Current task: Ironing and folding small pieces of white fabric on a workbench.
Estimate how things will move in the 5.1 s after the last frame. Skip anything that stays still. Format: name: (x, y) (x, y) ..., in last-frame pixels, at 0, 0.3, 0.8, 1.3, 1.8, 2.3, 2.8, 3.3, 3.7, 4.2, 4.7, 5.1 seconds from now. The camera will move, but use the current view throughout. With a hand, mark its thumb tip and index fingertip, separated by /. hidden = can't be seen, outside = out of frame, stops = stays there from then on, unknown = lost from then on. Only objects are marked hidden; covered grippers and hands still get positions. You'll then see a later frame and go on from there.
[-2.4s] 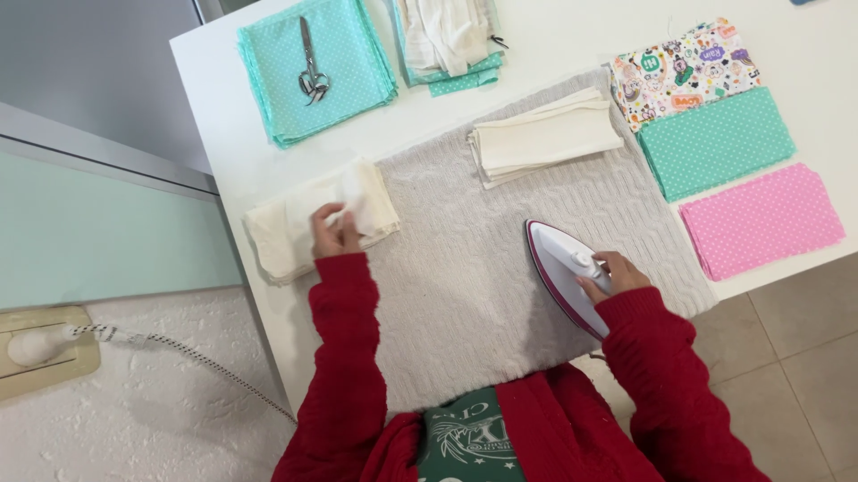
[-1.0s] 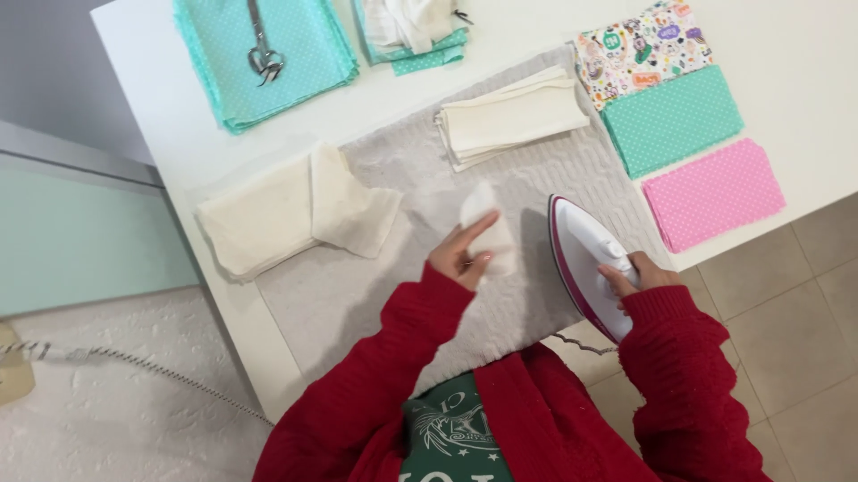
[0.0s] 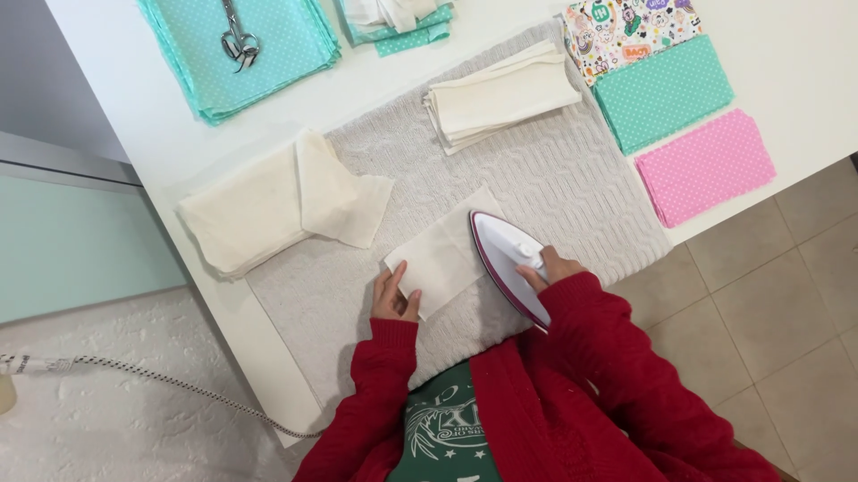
white and magenta iron: (515, 265) (504, 228) (489, 252) (444, 267) (431, 293) (424, 292) (446, 265) (498, 233) (501, 227) (500, 222) (434, 277) (420, 284)
left hand: (419, 294)/(405, 264) (413, 296)/(390, 264) (408, 302)/(381, 268) (409, 304)/(379, 268) (351, 317)/(339, 293) (347, 320)/(343, 299) (402, 296)/(397, 268) (430, 287)/(416, 253) (431, 284)/(416, 251) (430, 283)/(415, 250) (364, 296)/(336, 270) (357, 299)/(333, 274)
right hand: (516, 266)/(541, 261) (507, 226)/(531, 225) (487, 248)/(513, 244) (440, 276)/(465, 268) (420, 295)/(449, 290) (415, 293)/(443, 289) (437, 267)/(469, 262) (490, 222)/(517, 230) (495, 217)/(523, 224) (492, 213)/(520, 218) (428, 280)/(457, 276) (415, 287)/(443, 283)

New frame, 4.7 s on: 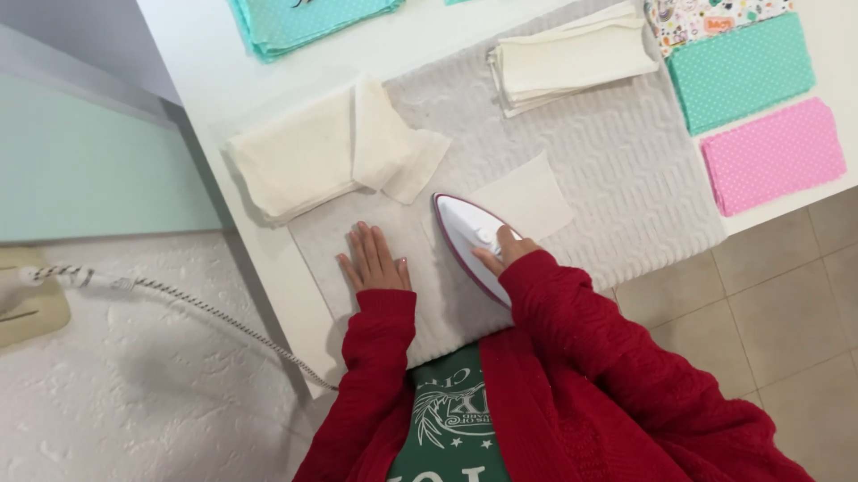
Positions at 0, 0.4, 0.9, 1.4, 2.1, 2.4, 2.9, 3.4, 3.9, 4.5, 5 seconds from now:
white and magenta iron: (476, 245) (459, 252) (454, 246) (548, 216) (641, 176) stops
small white fabric piece: (503, 214) (503, 214) (503, 214) (503, 214) (503, 214) (491, 229) (479, 271) (467, 245) (465, 252) (454, 253) (455, 251)
left hand: (404, 258)/(379, 228) (396, 260)/(375, 232) (396, 260)/(375, 231) (424, 244)/(405, 221) (445, 220)/(437, 218) (457, 237)/(441, 228) (413, 266)/(402, 244) (400, 240)/(395, 230) (393, 243)/(396, 242) (515, 240)/(504, 200) (515, 242)/(501, 202)
right hand: (471, 247)/(499, 247) (457, 253)/(483, 253) (453, 249)/(482, 250) (544, 206)/(573, 211) (519, 190)/(523, 158) (506, 207)/(488, 187) (521, 231)/(521, 216) (514, 194)/(515, 186) (523, 193)/(523, 196) (519, 196)/(516, 199) (578, 177)/(594, 176)

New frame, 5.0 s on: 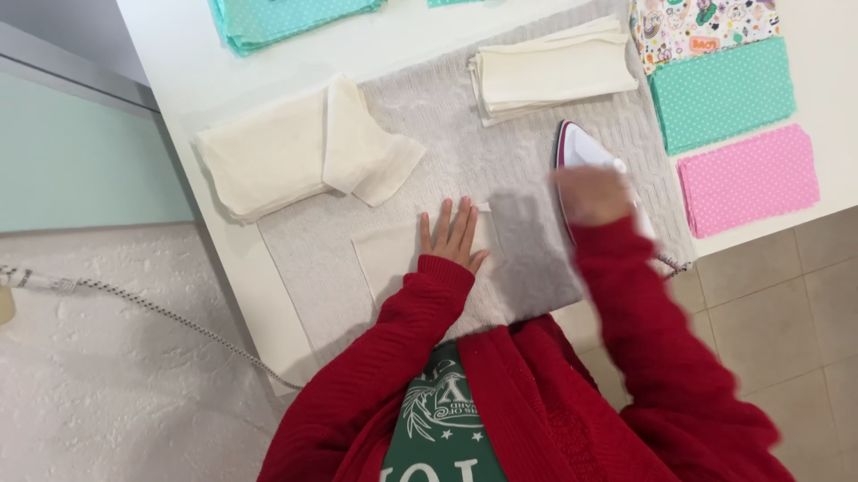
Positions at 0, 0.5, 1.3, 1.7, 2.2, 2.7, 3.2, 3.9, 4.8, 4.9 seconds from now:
white and magenta iron: (601, 187) (574, 206) (533, 209) (524, 202) (511, 199) (492, 200) (465, 205) (428, 210) (402, 220) (401, 220)
left hand: (486, 251)/(474, 210) (486, 250)/(474, 211) (447, 218)/(443, 216) (443, 213)/(443, 219) (428, 217)/(428, 225) (405, 222)/(403, 230) (375, 229)/(374, 238) (347, 238)/(354, 240) (321, 252)/(325, 249) (321, 253)/(325, 249)
right hand: (550, 189)/(567, 188) (565, 205)/(594, 193) (539, 219)/(557, 199) (533, 213)/(550, 192) (521, 212)/(536, 190) (500, 216)/(516, 193) (479, 220)/(493, 194) (441, 225)/(451, 198) (411, 235)/(422, 207) (410, 236)/(422, 208)

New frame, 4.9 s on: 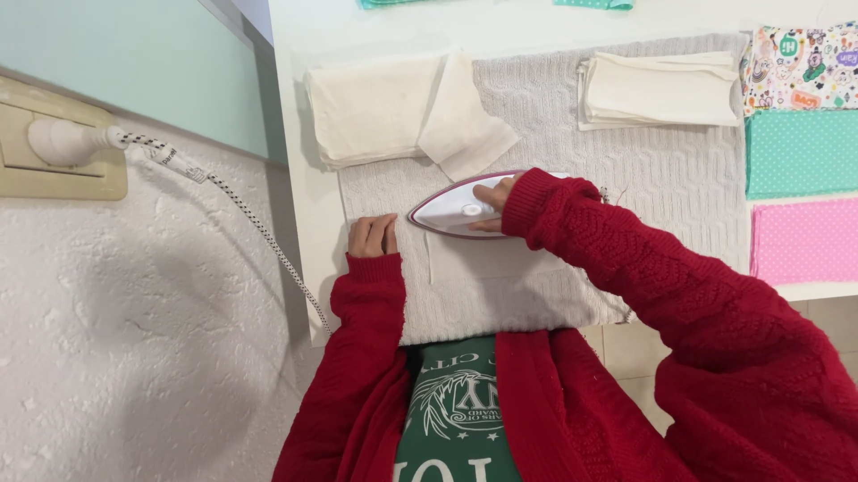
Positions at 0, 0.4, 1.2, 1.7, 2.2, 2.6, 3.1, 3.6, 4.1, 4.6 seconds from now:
white and magenta iron: (475, 208) (472, 209) (472, 213) (524, 215) (587, 213) (588, 222) (533, 206) (493, 205) (478, 216) (476, 219)
left hand: (389, 222)/(395, 219) (390, 223)/(395, 220) (402, 228)/(400, 211) (439, 247)/(432, 215) (444, 217)/(435, 214) (438, 221)/(424, 215) (436, 221)/(424, 222) (419, 222)/(413, 206) (385, 246)/(385, 233) (381, 246)/(383, 236)
right hand: (475, 225)/(491, 202) (472, 225)/(488, 203) (466, 221)/(487, 207) (518, 216)/(544, 205) (583, 207)/(609, 206) (584, 215)/(608, 207) (529, 221)/(550, 201) (490, 225)/(508, 201) (472, 232)/(492, 207) (468, 235)/(489, 209)

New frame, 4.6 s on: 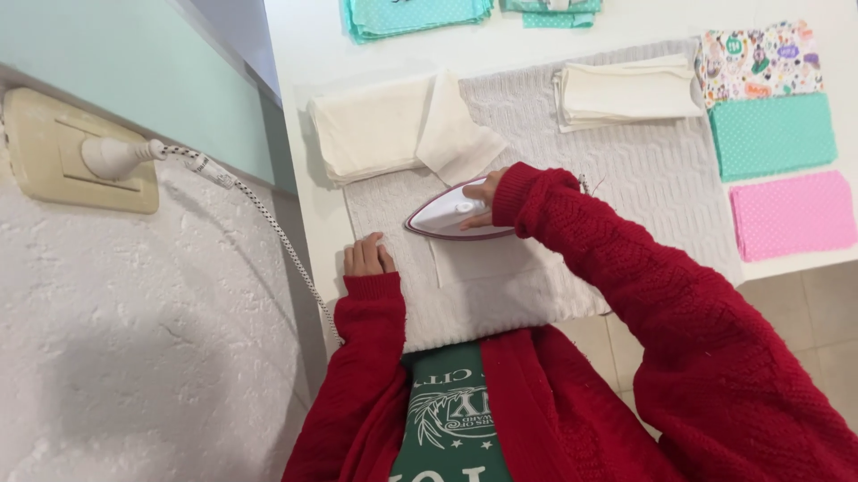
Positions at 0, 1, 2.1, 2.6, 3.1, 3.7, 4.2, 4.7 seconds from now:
white and magenta iron: (469, 210) (476, 210) (465, 212) (465, 213) (466, 213) (492, 215) (518, 213) (538, 209)
left hand: (381, 244)/(383, 233) (384, 244)/(387, 235) (383, 245)/(385, 235) (383, 245)/(385, 235) (385, 242)/(386, 233) (407, 238)/(406, 218) (456, 255)/(442, 221) (455, 257)/(443, 223)
right hand: (463, 225)/(480, 201) (509, 214)/(477, 185) (460, 212)/(480, 200) (459, 216)/(478, 199) (461, 213)/(483, 199) (488, 214)/(511, 203) (516, 209)/(540, 201) (538, 207)/(562, 199)

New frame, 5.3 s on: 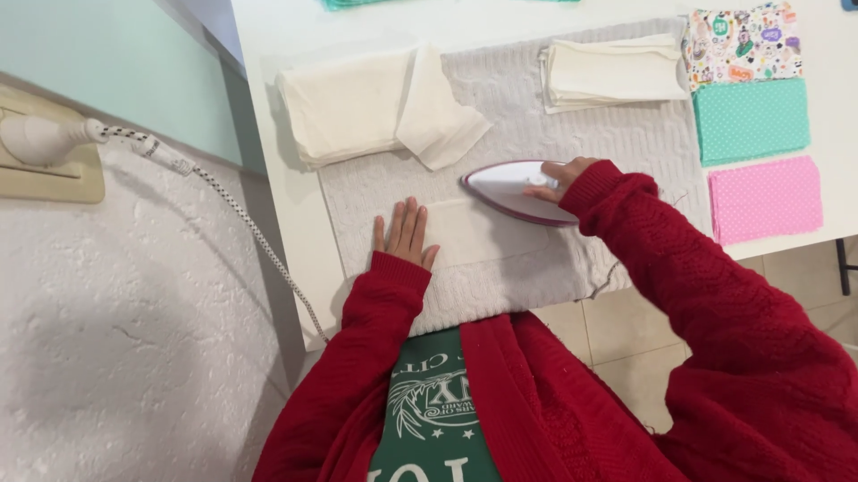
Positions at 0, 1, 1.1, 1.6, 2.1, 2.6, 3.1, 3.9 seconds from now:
white and magenta iron: (528, 191) (465, 208) (477, 207) (559, 198) (612, 191) (633, 193) stops
left hand: (436, 247)/(422, 211) (402, 243)/(388, 211) (417, 247)/(408, 212) (430, 248)/(422, 213) (478, 271)/(479, 234) (523, 257)/(528, 243) (547, 240)/(544, 241) (540, 238)/(545, 240)
right hand: (525, 188)/(548, 184) (457, 201)/(483, 195) (470, 198)/(497, 195) (559, 179)/(582, 190) (618, 170)/(641, 168) (564, 243)/(559, 240) (554, 241)/(559, 237) (539, 240)/(547, 237)

